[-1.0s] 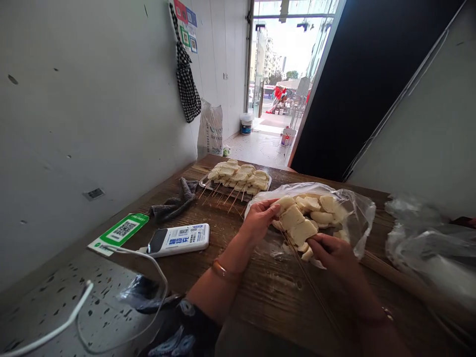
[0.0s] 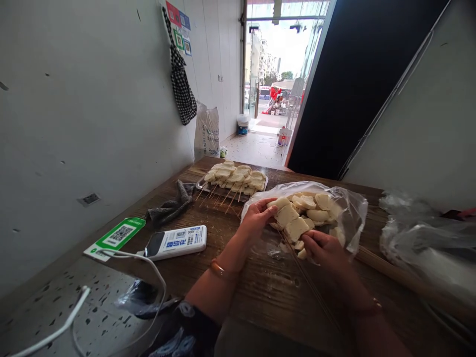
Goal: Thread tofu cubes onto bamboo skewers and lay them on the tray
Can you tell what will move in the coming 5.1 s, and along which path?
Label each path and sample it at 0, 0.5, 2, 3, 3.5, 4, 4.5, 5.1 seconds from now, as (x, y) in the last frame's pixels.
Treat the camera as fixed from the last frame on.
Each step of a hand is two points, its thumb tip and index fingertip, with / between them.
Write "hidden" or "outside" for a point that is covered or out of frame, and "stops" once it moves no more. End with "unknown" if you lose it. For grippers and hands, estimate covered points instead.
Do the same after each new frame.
bamboo skewer loaded with tofu slices: (291, 221) (290, 218) (282, 220) (258, 168) (256, 180) (258, 173) stops
left hand: (279, 207)/(279, 200) (266, 195)/(273, 196) (275, 201)/(281, 203) (302, 244)/(299, 244) unknown
right hand: (301, 236)/(303, 249) (300, 236)/(299, 246) (294, 239)/(287, 235) (255, 172)/(259, 177) (249, 186)/(253, 183) (279, 185)/(280, 186) (416, 256)/(405, 253) unknown

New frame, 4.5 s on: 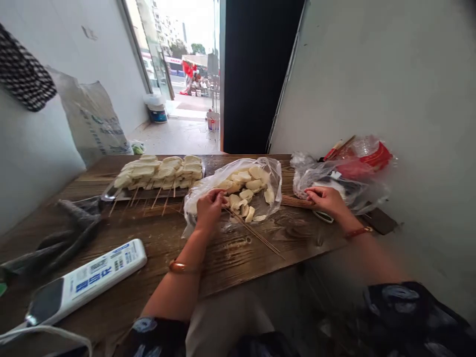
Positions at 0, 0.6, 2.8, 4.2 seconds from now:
left hand: (224, 193)/(225, 193) (222, 193)/(224, 193) (200, 188)/(201, 193) (215, 192)/(210, 185)

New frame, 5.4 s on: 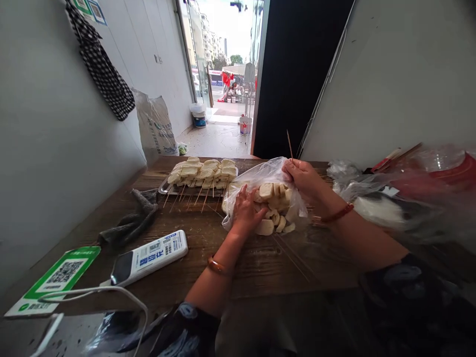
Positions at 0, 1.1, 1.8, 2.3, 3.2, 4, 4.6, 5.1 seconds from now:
clear plastic bag of tofu slices: (266, 200) (283, 199) stops
thin bamboo skewer: (290, 149) (330, 175) (290, 191) (273, 210) (270, 209) (274, 208) (274, 212) (278, 214)
large oval tofu slice: hidden (258, 195) (260, 202) (256, 197) (256, 196) (262, 199) (263, 201) (267, 202)
left hand: (266, 210)/(258, 191) (258, 198)/(258, 193) (264, 199)/(256, 196) (257, 194)/(253, 193) (257, 194)/(253, 190) (265, 198)/(261, 192) (264, 198)/(268, 193) (271, 200)/(274, 196)
right hand: (284, 158)/(289, 172) (326, 181)/(317, 179) (292, 200)/(285, 205) (281, 216)/(271, 212) (278, 216)/(269, 210) (278, 215)/(270, 209) (278, 216)/(272, 213) (281, 216)/(276, 214)

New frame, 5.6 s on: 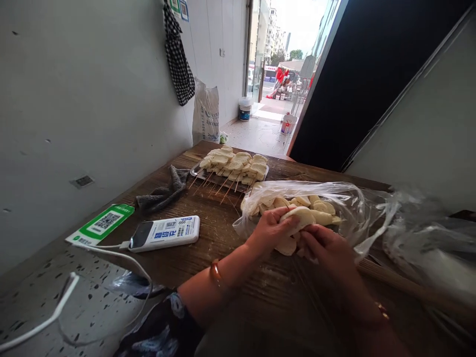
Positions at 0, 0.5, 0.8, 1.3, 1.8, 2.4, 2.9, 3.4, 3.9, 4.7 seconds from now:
thin bamboo skewer: (305, 231) (309, 219) (334, 211) (330, 210) (310, 222) (305, 226) (306, 226) (305, 226) (313, 230) (312, 232)
large oval tofu slice: (297, 218) (302, 211) (330, 200) (325, 201) (300, 216) (295, 219) (297, 220) (296, 219) (306, 223) (308, 223)
rounded tofu slice: hidden hidden hidden (280, 209) (271, 194) (271, 194) (275, 196) (280, 201) (285, 205) (288, 211)
left hand: (300, 215)/(306, 214) (298, 211)/(297, 199) (289, 215)/(290, 203) (291, 217)/(287, 211) (273, 192)/(269, 187) (277, 195)/(274, 187) (281, 199)/(276, 186) (287, 204)/(282, 190) (289, 206)/(294, 200) (293, 210)/(300, 215)
right hand: (302, 231)/(299, 238) (313, 224)/(305, 219) (337, 216)/(328, 210) (334, 216)/(325, 210) (314, 230)/(305, 224) (309, 232)/(300, 228) (311, 231)/(302, 227) (309, 231)/(301, 226) (312, 237)/(310, 234) (312, 235)/(310, 238)

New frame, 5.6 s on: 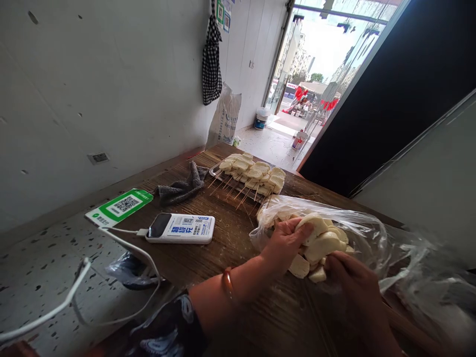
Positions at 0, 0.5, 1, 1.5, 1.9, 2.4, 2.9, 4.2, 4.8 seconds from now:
thin bamboo skewer: (326, 254) (326, 255) (324, 245) (329, 243) (331, 246) (384, 243) (379, 242) (387, 241) (373, 243)
large oval tofu slice: (324, 246) (323, 246) (315, 237) (319, 235) (322, 238) (386, 233) (377, 231) (388, 230) (370, 233)
rounded tofu slice: (312, 228) (313, 228) (305, 221) (310, 220) (314, 224) (386, 212) (375, 210) (392, 211) (367, 212)
left hand: (316, 224)/(324, 231) (318, 225)/(322, 233) (318, 223)/(315, 223) (324, 227)/(315, 220) (329, 232)/(320, 224) (311, 226)/(308, 221) (333, 280)/(340, 277) (334, 233)/(328, 230) (334, 220)/(318, 215)
right hand: (327, 260)/(323, 259) (327, 259)/(322, 258) (330, 253)/(319, 246) (334, 251)/(326, 247) (332, 248)/(323, 245) (390, 248)/(380, 242) (382, 246)/(370, 241) (393, 246)/(378, 239) (378, 247)/(362, 240)

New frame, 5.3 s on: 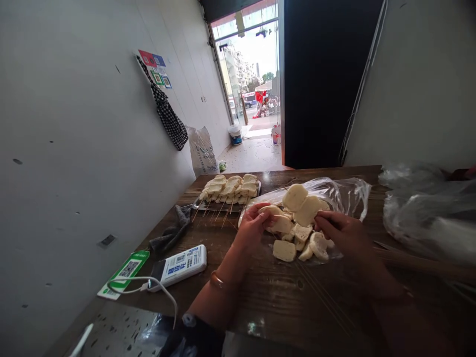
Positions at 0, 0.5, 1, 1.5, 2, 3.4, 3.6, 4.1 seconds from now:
thin bamboo skewer: (314, 215) (309, 221) (301, 228) stops
large oval tofu slice: (307, 210) (302, 215) (294, 228) (292, 230) (293, 229) stops
rounded tofu slice: (295, 197) (289, 204) (279, 220) (277, 223) (278, 221) stops
small tofu piece: (269, 212) (263, 213) (258, 212) (254, 210) (254, 210) (259, 211) stops
left hand: (271, 212)/(269, 206) (260, 210)/(260, 206) (257, 209)/(259, 204) (252, 207)/(258, 201) (251, 206)/(256, 199) (258, 209)/(266, 203) (257, 210)/(255, 201) (260, 211)/(261, 206)
right hand: (314, 218)/(310, 217) (308, 222)/(306, 223) (301, 233)/(298, 231) stops

